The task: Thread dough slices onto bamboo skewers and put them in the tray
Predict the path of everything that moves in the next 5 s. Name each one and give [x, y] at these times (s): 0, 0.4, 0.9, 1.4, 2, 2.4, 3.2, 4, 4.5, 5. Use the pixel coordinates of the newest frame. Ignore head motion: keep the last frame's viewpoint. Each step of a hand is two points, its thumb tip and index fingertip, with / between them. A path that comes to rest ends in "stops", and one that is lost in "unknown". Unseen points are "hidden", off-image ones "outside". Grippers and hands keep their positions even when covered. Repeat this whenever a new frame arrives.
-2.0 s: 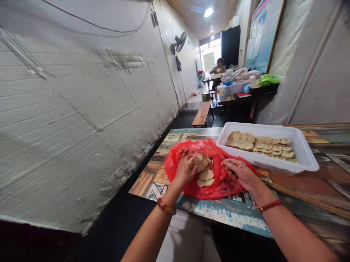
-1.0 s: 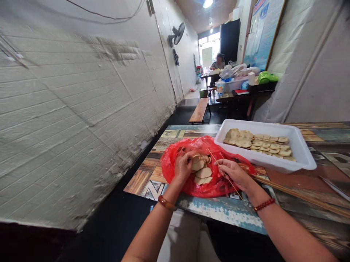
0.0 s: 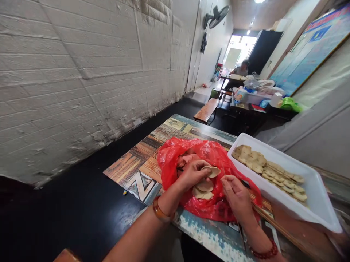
bamboo skewer: [235, 199] [235, 199] [239, 197] [231, 197] [230, 201] [228, 198] stops
oval dough slice: [211, 172] [215, 180] [220, 178] [210, 164] [213, 166] [213, 165] [213, 165] [213, 165] [213, 166] [214, 170]
left hand: [213, 171]/[212, 171] [221, 184]/[221, 174] [220, 179]/[219, 175] [212, 165]/[210, 163] [214, 166]/[213, 165] [213, 166]/[211, 164] [214, 167]/[212, 166] [215, 167]/[211, 167] [216, 169]/[212, 168] [217, 173]/[212, 169]

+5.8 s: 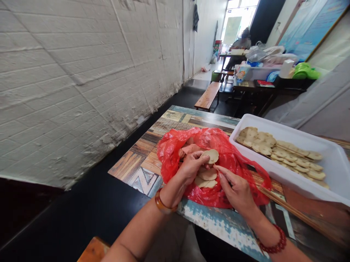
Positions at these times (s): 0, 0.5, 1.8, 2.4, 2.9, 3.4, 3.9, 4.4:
oval dough slice: [209, 156] [210, 157] [213, 158] [213, 159] [214, 160] [215, 161] [216, 160] [212, 156]
right hand: [221, 175]/[213, 167] [220, 176]/[214, 168] [221, 175]/[215, 170] [221, 175]/[215, 172] [221, 174]/[216, 174] [221, 172]/[217, 176] stops

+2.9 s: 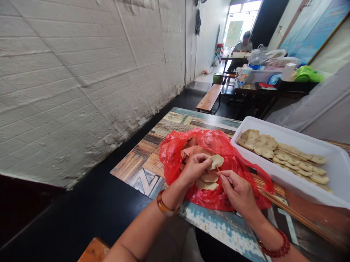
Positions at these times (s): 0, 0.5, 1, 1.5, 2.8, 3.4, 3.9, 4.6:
bamboo skewer: [227, 184] [228, 184] [227, 183] [223, 181] [235, 176] [236, 180] [236, 180] [226, 176]
oval dough slice: [216, 162] [217, 163] [217, 163] [214, 158] [228, 159] [227, 162] [228, 163] [220, 166]
oval dough slice: hidden hidden hidden hidden [204, 158] [205, 159] [215, 150] [211, 147]
left hand: [215, 161]/[213, 164] [217, 162]/[215, 169] [216, 163]/[216, 168] [214, 158]/[212, 166] [198, 154]/[201, 153] [201, 159]/[202, 160] [216, 148]/[211, 146] [210, 147]/[209, 146]
right hand: [222, 176]/[217, 176] [222, 175]/[218, 178] [220, 173]/[217, 177] [220, 176]/[216, 179] [233, 169]/[230, 174] [233, 171]/[229, 176] [235, 173]/[229, 177] [225, 175]/[222, 181]

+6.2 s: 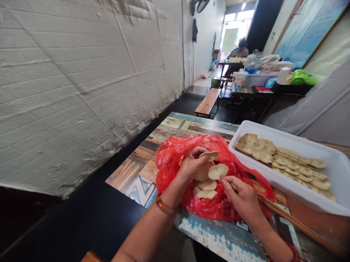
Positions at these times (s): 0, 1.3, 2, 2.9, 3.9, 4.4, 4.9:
oval dough slice: [218, 172] [219, 171] [219, 172] [219, 171] [220, 169] [218, 168] [213, 166]
left hand: [210, 156]/[207, 154] [211, 157]/[208, 155] [212, 160]/[210, 158] [214, 158]/[212, 159] [214, 158]/[213, 159] [214, 159]/[213, 160] [209, 151]/[211, 153]

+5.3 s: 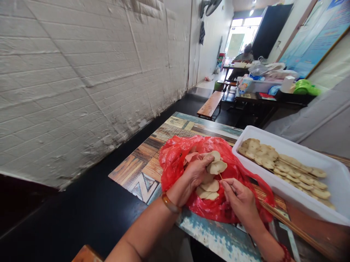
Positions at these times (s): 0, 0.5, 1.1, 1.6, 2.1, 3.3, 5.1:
bamboo skewer: [223, 181] [225, 182] [233, 183] [235, 183] [238, 185] [236, 186] [236, 178]
oval dough slice: [217, 167] [221, 172] [228, 170] [230, 170] [232, 172] [231, 173] [231, 165]
oval dough slice: [214, 157] [218, 161] [223, 161] [226, 161] [228, 162] [226, 163] [228, 153]
left hand: [217, 156]/[216, 159] [222, 162]/[223, 164] [205, 150]/[207, 151] [209, 175]/[207, 173] [207, 177]/[205, 174] [204, 179]/[205, 173] unknown
right hand: [223, 183]/[220, 188] [225, 182]/[223, 188] [232, 179]/[230, 185] [235, 179]/[231, 184] [237, 181]/[232, 186] [236, 183]/[231, 187] [236, 178]/[230, 176]

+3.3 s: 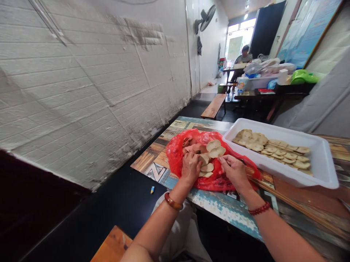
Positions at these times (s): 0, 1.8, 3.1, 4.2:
bamboo skewer: [221, 162] [221, 155] [218, 159] [226, 154]
oval dough slice: [217, 152] [217, 147] [216, 152] [223, 146]
oval dough slice: [213, 146] [215, 139] [211, 143] [220, 139]
round dough slice: [203, 159] hidden [206, 145] [209, 148]
right hand: [220, 158]/[219, 164] [220, 154]/[218, 156] [217, 159]/[218, 167] [225, 153]/[223, 157]

